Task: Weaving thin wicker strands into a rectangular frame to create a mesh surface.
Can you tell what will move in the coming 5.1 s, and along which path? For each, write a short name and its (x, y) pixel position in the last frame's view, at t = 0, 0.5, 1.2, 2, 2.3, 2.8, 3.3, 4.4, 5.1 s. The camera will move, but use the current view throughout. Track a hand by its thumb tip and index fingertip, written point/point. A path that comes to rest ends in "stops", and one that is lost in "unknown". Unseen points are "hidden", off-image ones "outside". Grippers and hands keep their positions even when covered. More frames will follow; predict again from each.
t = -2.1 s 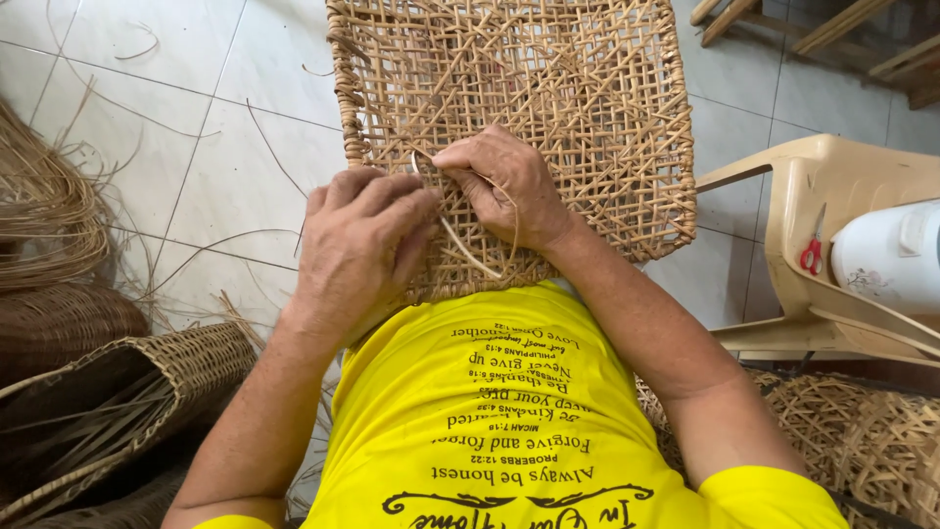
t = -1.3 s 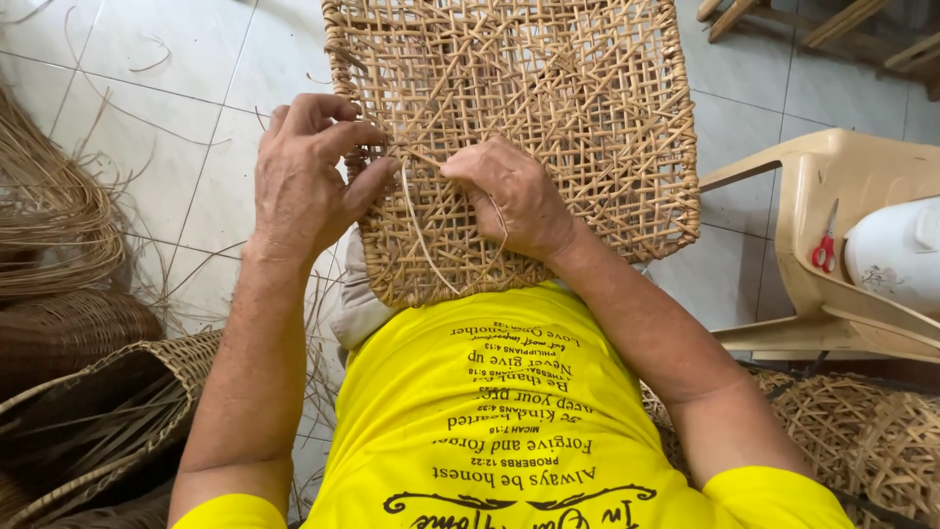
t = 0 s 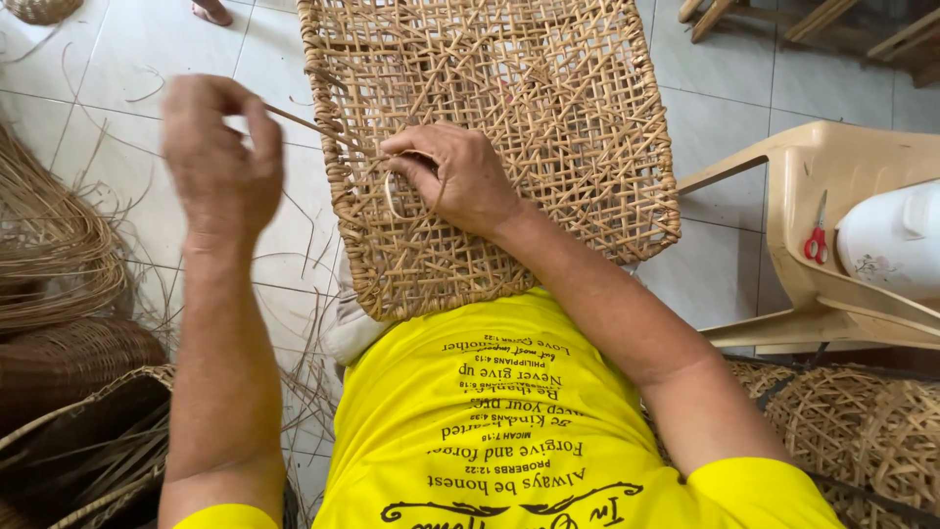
thin wicker strand: (331, 135) (329, 122) (350, 132) (258, 91) (220, 75) (262, 86) (312, 141) (168, 113) (203, 153)
left hand: (242, 102)/(249, 109) (236, 68)/(236, 76) (255, 48)/(258, 60) unknown
right hand: (391, 160)/(384, 151) (401, 186)/(372, 152) (377, 165)/(375, 152) (420, 151)/(406, 138) (411, 185)/(397, 167) (413, 185)/(396, 168) (416, 188)/(392, 161) (416, 187)/(393, 179) (629, 138)/(672, 89)

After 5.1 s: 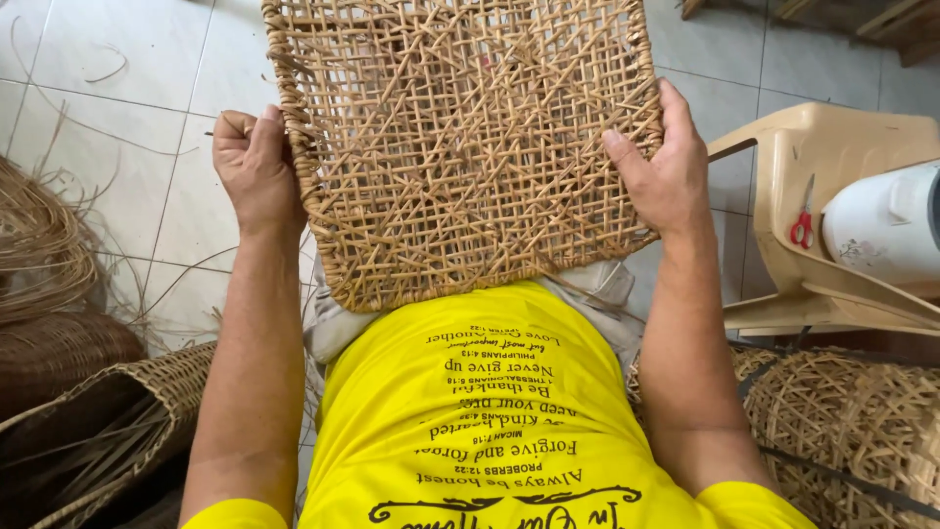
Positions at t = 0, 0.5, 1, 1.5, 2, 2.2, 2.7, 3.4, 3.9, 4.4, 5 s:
rectangular woven wicker frame: (470, 125) (473, 126) (469, 130) (474, 128) (454, 127) (451, 129) (438, 125) (440, 125) (439, 127) (434, 126) (429, 128)
thin wicker strand: (154, 150) (134, 203) (144, 281) (221, 196) (163, 231) (121, 217) (212, 200) (360, 227) (354, 225) (362, 234) (369, 233)
left hand: (266, 112)/(254, 141) (261, 170)/(253, 195) (289, 231)/(283, 237) (203, 206)/(164, 216) (125, 258)/(66, 253) (2, 270)/outside (134, 191)/(142, 198) (342, 259)/(347, 258) (327, 271)/(331, 276) (263, 276)/(307, 258) (313, 302)/(327, 292)
right hand: (613, 132)/(658, 79) (624, 136)/(651, 86) (618, 134)/(635, 94) (617, 138)/(637, 94) (402, 160)/(372, 127) (357, 157)/(317, 130) (367, 194)/(315, 194) (350, 283)/(326, 262) (344, 290)/(323, 286) (358, 280)/(344, 275) (366, 286)/(340, 281)

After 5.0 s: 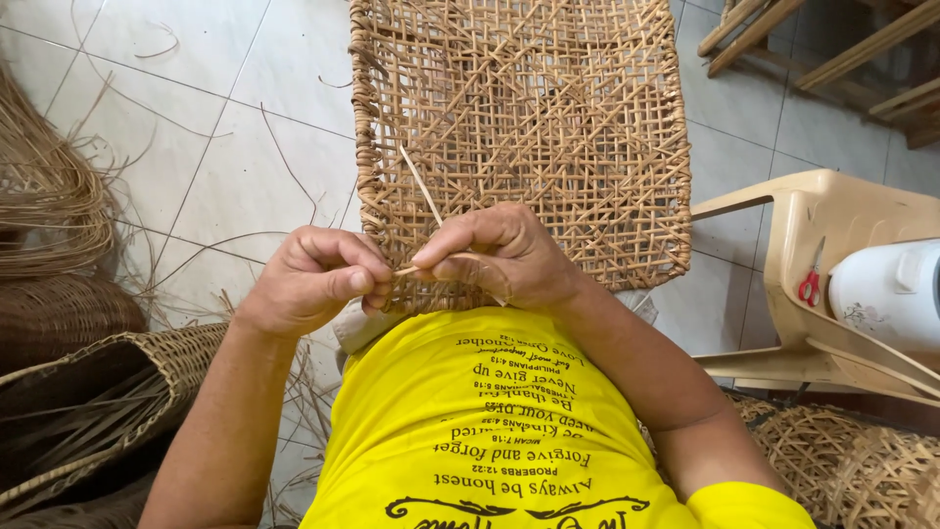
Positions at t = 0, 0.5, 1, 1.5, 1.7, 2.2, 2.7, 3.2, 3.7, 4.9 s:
thin wicker strand: (438, 220) (475, 213) (489, 170) (482, 158) (491, 172) (488, 232) (463, 262) (463, 259) (434, 246) (454, 251)
left hand: (368, 281)/(383, 273) (444, 252)/(431, 177) (447, 253)/(463, 204) (464, 248)/(472, 190) (465, 247)/(474, 192) (450, 253)/(456, 222) (364, 176)/(358, 152) (371, 132)/(371, 111) stops
right hand: (437, 267)/(415, 258) (459, 126)/(447, 122) (422, 97)/(417, 108) (397, 78)/(398, 90) (401, 100)/(396, 111) (423, 167)/(412, 158) (427, 177)/(410, 171) (421, 170)/(412, 165) (425, 146)/(418, 143) (433, 149)/(422, 147)

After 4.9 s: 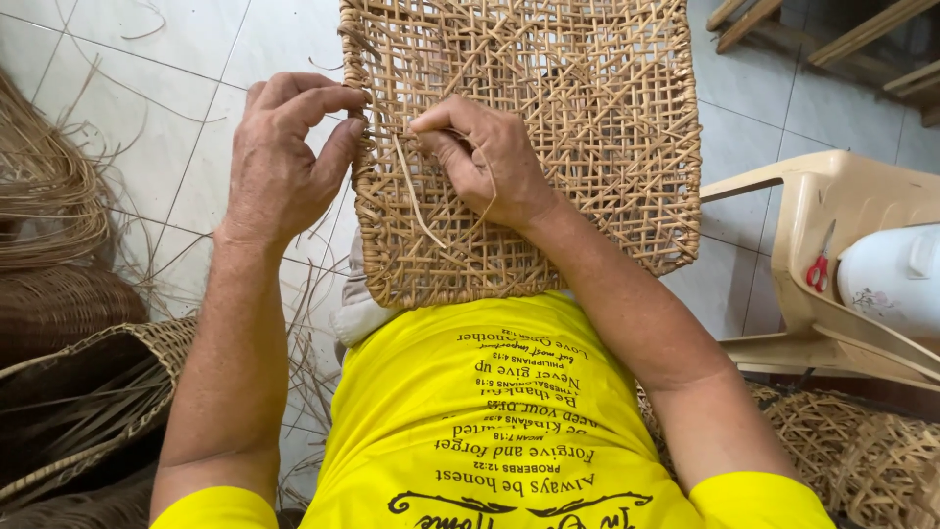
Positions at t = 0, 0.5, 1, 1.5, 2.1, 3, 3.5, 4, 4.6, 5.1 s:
thin wicker strand: (452, 244) (459, 245) (461, 251) (451, 254) (442, 217) (446, 191) (438, 255) (434, 260) (472, 186) (476, 150)
left hand: (360, 122)/(360, 98) (414, 203)/(413, 165) (394, 181)/(386, 149) (382, 153)/(365, 106) (379, 156)/(362, 115) (399, 177)/(402, 147) (396, 192)/(396, 167) (368, 127)/(367, 92) (433, 225)/(434, 200) (446, 242)/(458, 205)
right hand: (429, 137)/(417, 135) (434, 133)/(426, 130) (430, 151)/(412, 147) (442, 140)/(434, 140) (430, 120)/(421, 120) (415, 95)/(409, 96) (414, 150)/(410, 149) (409, 153)/(402, 149) (422, 92)/(416, 97) (416, 76)/(411, 90)

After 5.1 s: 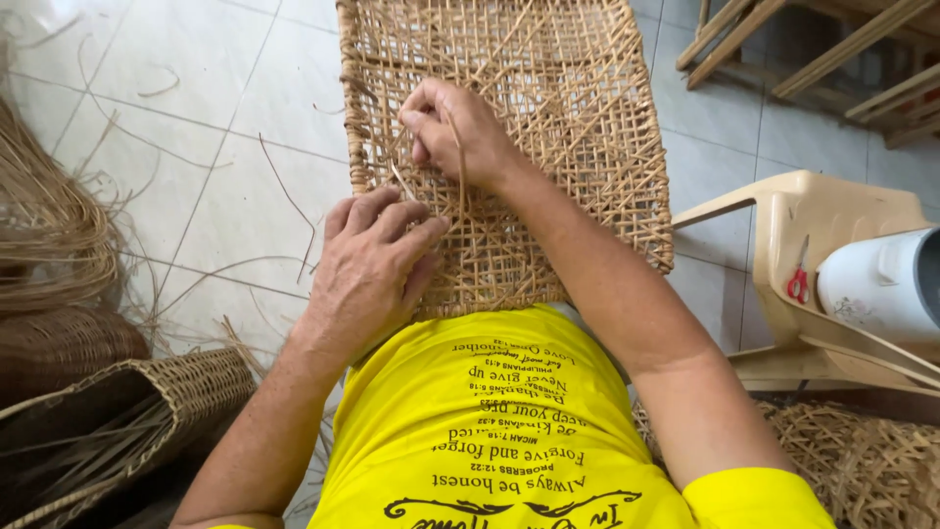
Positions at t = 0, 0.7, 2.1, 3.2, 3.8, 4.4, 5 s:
thin wicker strand: (463, 176) (388, 239) (406, 277) (411, 271) (445, 246) (460, 232) (489, 181)
left hand: (437, 256)/(447, 222) (347, 219)/(365, 139) (384, 177)/(364, 143) (382, 172)/(376, 161) (378, 166)/(370, 142) (383, 170)/(371, 155) (467, 279)/(472, 211)
right hand: (407, 115)/(403, 127) (400, 193)/(392, 189) (404, 192)/(390, 189) (416, 189)/(405, 183) (441, 154)/(430, 145) (430, 136)/(421, 131) (419, 128)/(415, 132)

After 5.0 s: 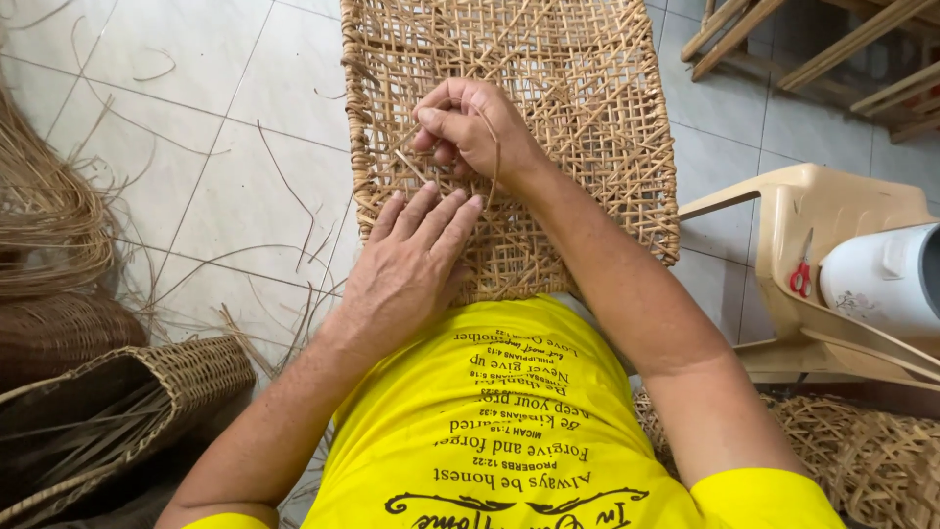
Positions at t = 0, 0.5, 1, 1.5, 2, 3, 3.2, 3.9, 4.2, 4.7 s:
thin wicker strand: (495, 169) (491, 157) (493, 156) (493, 166) (501, 183) (403, 177) (421, 176) (485, 167) (482, 158) (453, 143)
left hand: (470, 270)/(477, 200) (474, 269)/(483, 191) (473, 264)/(488, 188) (476, 267)/(485, 195) (474, 276)/(484, 210) (350, 104)/(343, 101) (358, 118)/(352, 106) (473, 264)/(469, 194) (483, 267)/(478, 189) (487, 262)/(459, 175)
right hand: (424, 112)/(419, 117) (421, 93)/(415, 100) (414, 99)/(413, 105) (417, 104)/(412, 111) (426, 108)/(417, 111) (418, 71)/(412, 60) (434, 59)/(426, 51) (419, 101)/(416, 110) (408, 93)/(403, 104) (385, 82)/(389, 86)

